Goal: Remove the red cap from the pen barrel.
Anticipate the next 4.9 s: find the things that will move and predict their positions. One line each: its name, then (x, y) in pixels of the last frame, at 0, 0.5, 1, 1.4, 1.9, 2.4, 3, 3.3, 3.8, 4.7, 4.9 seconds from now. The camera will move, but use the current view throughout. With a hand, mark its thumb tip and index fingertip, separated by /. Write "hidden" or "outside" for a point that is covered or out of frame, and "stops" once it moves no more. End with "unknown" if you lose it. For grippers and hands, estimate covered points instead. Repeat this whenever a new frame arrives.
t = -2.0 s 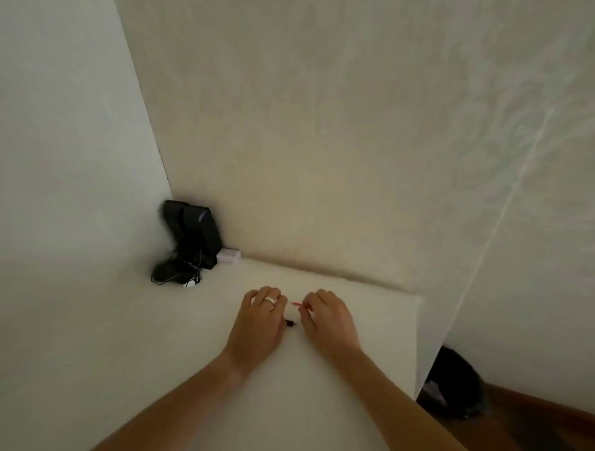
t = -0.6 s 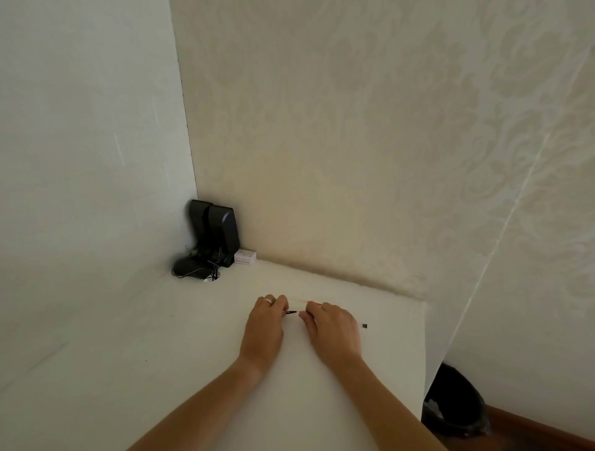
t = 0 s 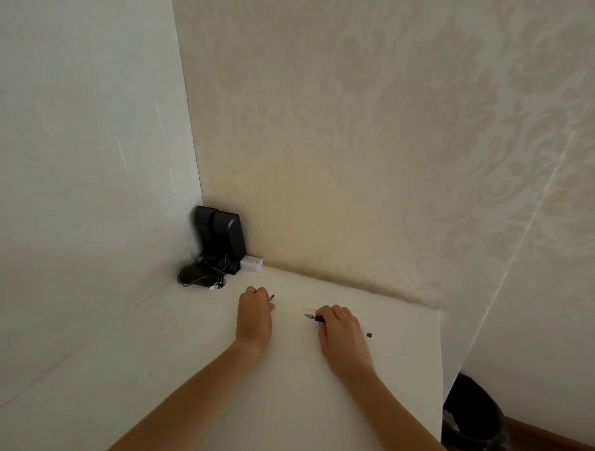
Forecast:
clear pen barrel with black grip: (322, 319) (320, 321) (335, 325) (335, 327) (317, 320) (318, 324) (373, 345) stops
metal pen tip cone: (310, 316) (309, 318) (309, 321) (309, 323) (305, 319) (305, 320) (297, 313) (300, 317) hidden hidden hidden
left hand: (262, 306)/(268, 304) (267, 304)/(268, 303) (303, 316)/(304, 319) (300, 319)/(306, 324) (294, 318)/(300, 320) (294, 318)/(299, 320) (292, 312)/(297, 311) (295, 316)/(302, 308) (299, 320)/(307, 316) (288, 288)/(293, 289) (286, 294)/(290, 295)

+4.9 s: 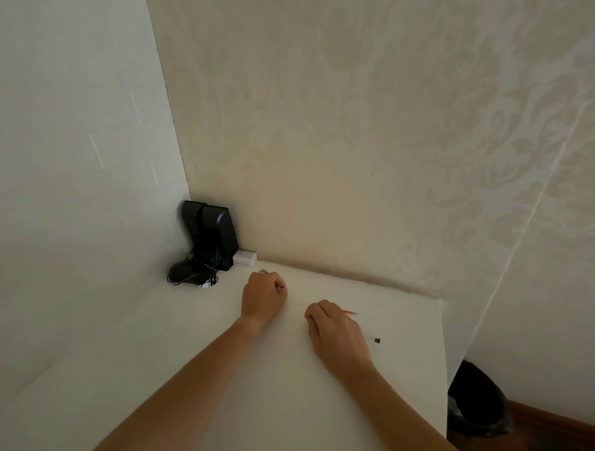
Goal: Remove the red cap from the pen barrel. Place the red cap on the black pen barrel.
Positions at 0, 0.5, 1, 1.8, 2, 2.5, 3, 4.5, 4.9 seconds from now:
clear pen barrel with black grip: (374, 339) (373, 337) (368, 325) (385, 338) (381, 337) (377, 335) (396, 339) (380, 326) (366, 331)
black ink refill: hidden hidden hidden (278, 294) (290, 276) (323, 295) (314, 298) stops
red ink refill: (349, 312) (349, 312) (349, 312) (349, 312) (349, 312) (349, 312) (323, 315) (296, 306) (297, 319)
left hand: (281, 289)/(285, 290) (280, 289)/(279, 278) (299, 322)/(300, 320) (260, 298)/(275, 292) (275, 278)/(288, 275) (310, 291)/(320, 290) (300, 306)/(306, 309) (269, 320)/(284, 305) (298, 320)/(302, 307)
right hand: (315, 318)/(312, 321) (312, 318)/(312, 323) (309, 322)/(309, 323) (329, 318)/(331, 323) (326, 316)/(328, 322) (323, 315)/(323, 322) (346, 317)/(342, 315) (324, 313)/(323, 317) (307, 320)/(305, 319)

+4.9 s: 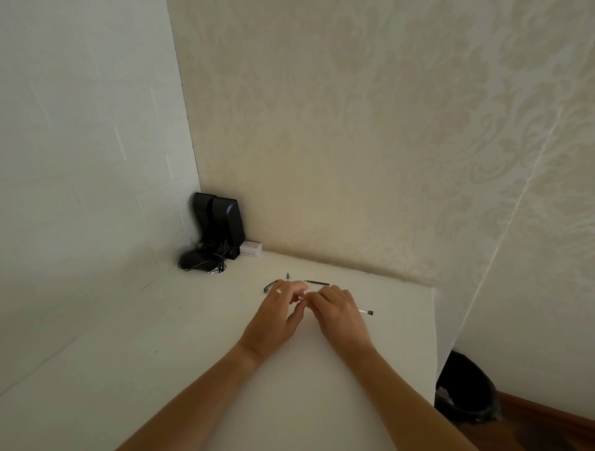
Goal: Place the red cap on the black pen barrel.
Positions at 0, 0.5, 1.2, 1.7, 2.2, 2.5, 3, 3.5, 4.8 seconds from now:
clear pen barrel with black grip: (364, 312) (365, 321) (382, 304) (376, 299) (375, 302) (372, 301) (368, 304) (320, 302) (323, 304)
red ink refill: (303, 297) (304, 297) (289, 291) (289, 293) (288, 294) (287, 294) (301, 297) (309, 301) hidden
left hand: (303, 301)/(307, 289) (300, 298)/(303, 299) (259, 308)/(273, 296) (262, 306)/(275, 300) (259, 304)/(271, 299) (257, 304)/(270, 301) (272, 303)/(288, 293) (302, 301)/(306, 302) (284, 295)/(290, 287)
right hand: (310, 302)/(309, 301) (312, 296)/(310, 295) (334, 297)/(333, 297) (329, 291)/(328, 297) (330, 291)/(327, 298) (326, 293)/(323, 299) (321, 300)/(320, 302) (320, 304)/(316, 302) (319, 302)/(321, 305)

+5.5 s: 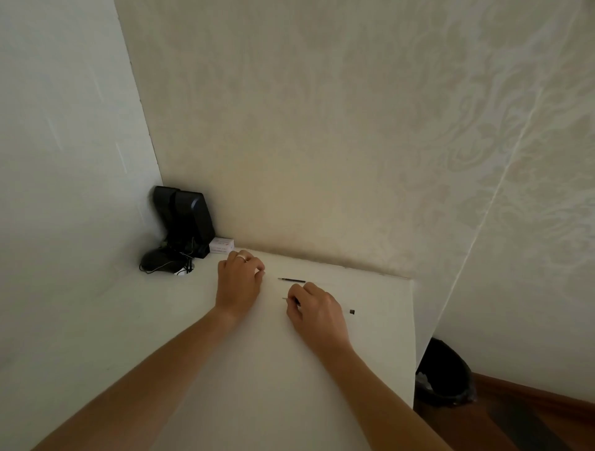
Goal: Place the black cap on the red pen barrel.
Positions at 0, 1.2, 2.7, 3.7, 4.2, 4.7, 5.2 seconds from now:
pen cap with black clip: (237, 288) (237, 288) (237, 288) (237, 288) (238, 287) (240, 286) (264, 294)
left hand: (258, 271)/(261, 271) (277, 304)/(279, 301) (276, 300)/(278, 300) (271, 300)/(278, 299) (272, 302)/(277, 303) (240, 289)/(234, 282) (254, 296)/(265, 290)

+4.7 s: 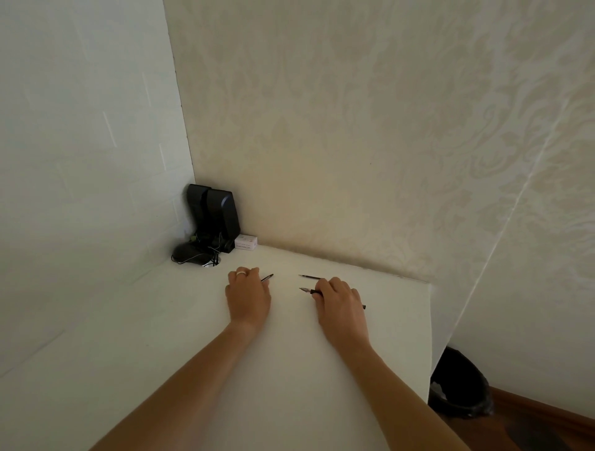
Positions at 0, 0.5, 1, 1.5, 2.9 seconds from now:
pen cap with black clip: (266, 278) (289, 286) (294, 289) (298, 294) (300, 295)
left hand: (264, 282)/(258, 276) (277, 289)/(288, 284) (287, 288)/(297, 286) (283, 296)/(297, 291) (288, 291)/(292, 291)

